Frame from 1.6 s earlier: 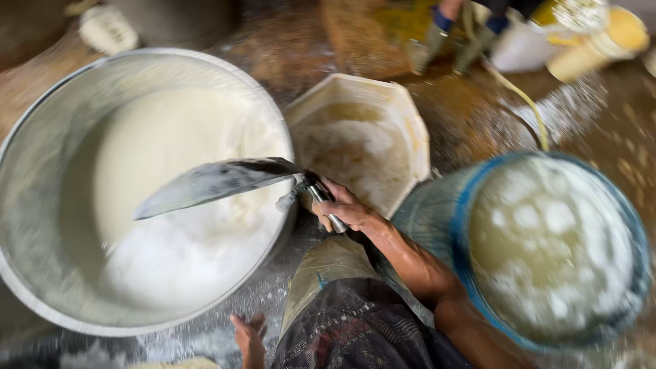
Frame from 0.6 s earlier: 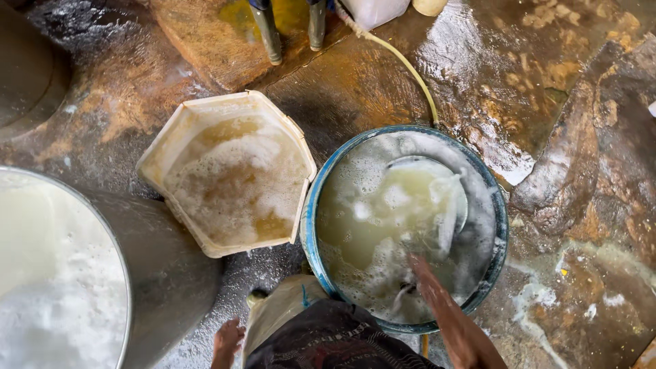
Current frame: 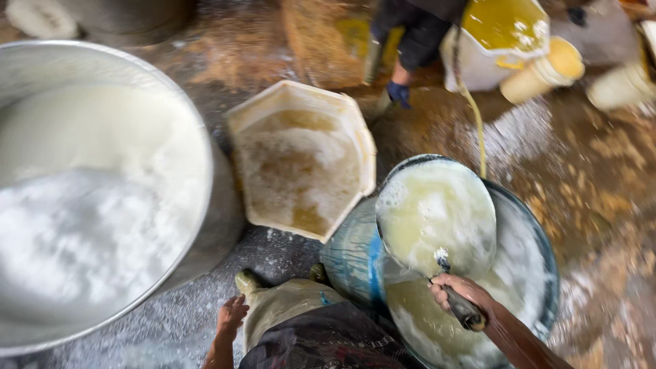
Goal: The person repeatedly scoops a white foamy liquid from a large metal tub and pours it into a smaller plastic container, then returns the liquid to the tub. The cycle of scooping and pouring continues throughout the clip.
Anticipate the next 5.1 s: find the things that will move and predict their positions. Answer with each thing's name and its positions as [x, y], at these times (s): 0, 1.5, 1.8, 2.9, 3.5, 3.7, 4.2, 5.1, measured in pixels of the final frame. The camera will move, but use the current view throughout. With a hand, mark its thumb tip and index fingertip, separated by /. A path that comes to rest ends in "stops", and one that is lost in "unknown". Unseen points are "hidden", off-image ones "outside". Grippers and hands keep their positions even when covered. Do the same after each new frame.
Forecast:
wide metal scoop with short handle: [437, 223] [472, 231] [487, 273] [291, 171] [177, 105] [120, 67] [51, 136] [26, 225]
left hand: [245, 290]/[247, 293] [237, 264]/[237, 267] [255, 269]/[256, 268] [146, 330]/[158, 330] [114, 312]/[90, 317] [118, 316]/[94, 324] [124, 325]/[102, 353] [120, 330]/[97, 362]
right hand: [435, 277]/[435, 284] [454, 266]/[456, 270] [453, 295]/[454, 303] [318, 217]/[325, 224] [226, 140]/[229, 145] [180, 100]/[185, 93] [86, 147]/[91, 145] [54, 217]/[24, 197]

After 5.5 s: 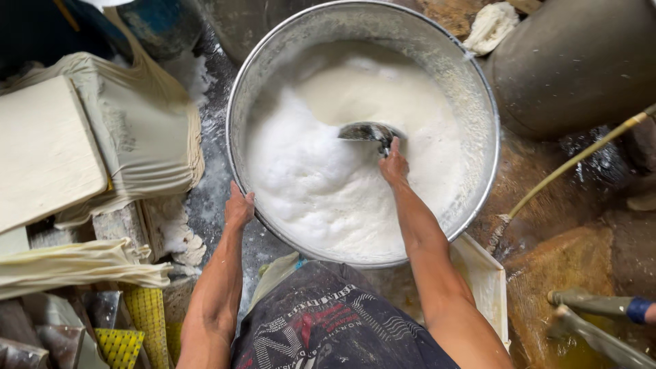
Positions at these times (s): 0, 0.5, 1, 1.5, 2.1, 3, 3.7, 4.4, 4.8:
wide metal scoop with short handle: [372, 133] [426, 176] [390, 114] [320, 85] [358, 134] [403, 150] [323, 94] [383, 151] [416, 180]
left hand: [254, 192]/[228, 177] [256, 192]/[232, 177] [247, 203]/[224, 190] [243, 211]/[219, 200] [257, 198]/[228, 183] [262, 200]/[233, 186] [251, 212]/[224, 198] [260, 196]/[231, 182] [261, 195]/[234, 180]
right hand: [380, 156]/[398, 130] [427, 205]/[432, 204] [383, 145]/[385, 151] [334, 103]/[347, 89] [367, 156]/[384, 129] [397, 182]/[396, 187] [340, 109]/[347, 101] [388, 169]/[409, 145] [423, 207]/[432, 204]

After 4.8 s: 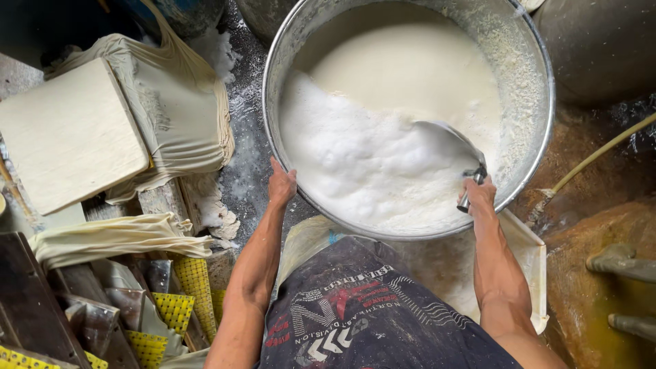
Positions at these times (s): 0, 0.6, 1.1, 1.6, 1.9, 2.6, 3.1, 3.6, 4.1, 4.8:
wide metal scoop with short handle: [454, 149] [404, 81] [350, 66] [407, 110] [437, 136] [379, 174] [471, 308] outside outside outside
left hand: [295, 168]/[268, 153] [285, 177]/[260, 163] [280, 182]/[254, 169] [287, 171]/[267, 150] [294, 170]/[287, 163] [294, 165]/[298, 174] [334, 238]/[332, 227] [355, 283]/[349, 276] [358, 284]/[355, 276] [307, 228]/[301, 220]
right hand: [462, 177]/[471, 173] [404, 110]/[403, 116] [367, 84]/[377, 66] [415, 125]/[428, 105] [437, 153]/[454, 136] [389, 204]/[412, 188] [427, 357]/[451, 365] outside outside outside

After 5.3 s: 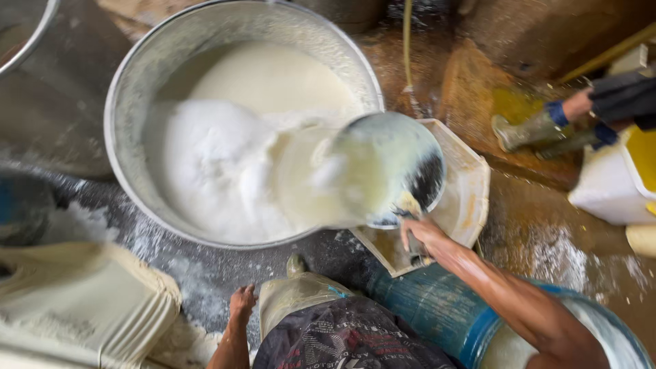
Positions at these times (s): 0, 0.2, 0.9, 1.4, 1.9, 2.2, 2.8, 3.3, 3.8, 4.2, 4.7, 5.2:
wide metal scoop with short handle: [392, 172] [416, 149] outside [551, 366] [503, 276] [415, 205] [476, 163] outside [543, 362] [572, 317] [422, 197] [359, 116]
left hand: [256, 279]/[254, 282] [270, 277]/[269, 281] [359, 263]/[353, 263] [348, 267]/[340, 265] [294, 284]/[287, 284] [254, 282]/[247, 286] [287, 270]/[284, 274] [356, 258]/[351, 260] [353, 266]/[345, 263] [320, 268]/[317, 271] [213, 246]/[227, 246] [241, 236]/[212, 239]
right hand: [404, 225]/[407, 235] [428, 214]/[431, 214] outside outside [501, 336]/[490, 341] [427, 257]/[430, 269] [459, 231]/[465, 224] outside outside outside [427, 251]/[422, 260] [377, 161]/[379, 165]

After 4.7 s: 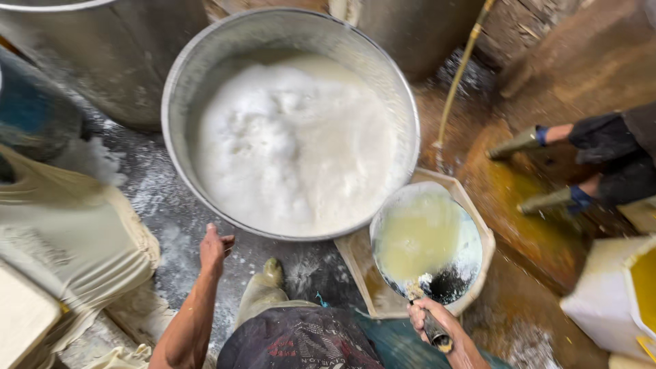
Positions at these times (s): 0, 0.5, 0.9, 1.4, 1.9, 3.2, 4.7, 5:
wide metal scoop with short handle: [427, 246] [391, 152] [351, 80] [253, 87] [237, 119] [323, 115] [335, 129] [358, 138]
left hand: [213, 225]/[225, 229] [243, 224]/[215, 218] [237, 234]/[204, 233] [236, 248]/[206, 240] [232, 237]/[197, 238] [233, 234]/[198, 234] [235, 224]/[201, 221] [237, 226]/[202, 222]
right hand: [416, 301]/[409, 308] [394, 198]/[396, 203] [363, 104]/[369, 98] [271, 97]/[275, 95] [257, 127]/[255, 104] [328, 139]/[329, 143] [347, 139]/[352, 117] [378, 156]/[383, 146]

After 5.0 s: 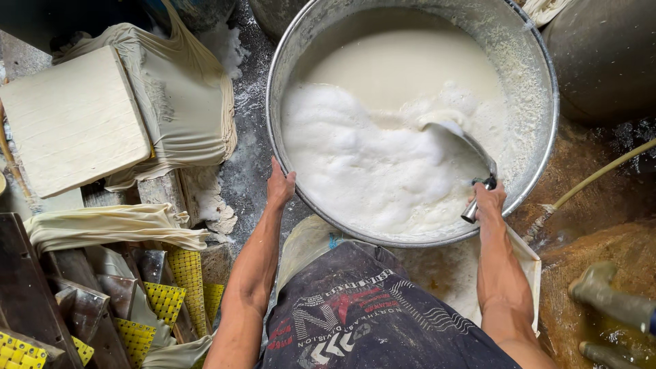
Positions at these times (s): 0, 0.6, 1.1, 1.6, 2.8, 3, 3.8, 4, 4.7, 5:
wide metal scoop with short handle: [463, 152] [406, 74] [352, 70] [409, 112] [403, 77] [377, 56] [386, 111] [415, 127] [438, 140] [407, 79]
left hand: [295, 170]/[271, 150] [287, 178]/[264, 161] [282, 183]/[261, 165] [289, 173]/[263, 155] [285, 180]/[260, 162] [282, 185]/[258, 168] [288, 172]/[262, 156] [293, 167]/[265, 151] [292, 176]/[266, 158] [285, 182]/[261, 167]
right hand: [472, 183]/[486, 176] [408, 103]/[410, 105] [369, 84]/[380, 64] [418, 127]/[431, 105] [404, 106]/[406, 108] [388, 79]/[393, 75] [395, 126]/[407, 98] [420, 143]/[439, 116] [431, 172]/[435, 176] [406, 110]/[407, 113]

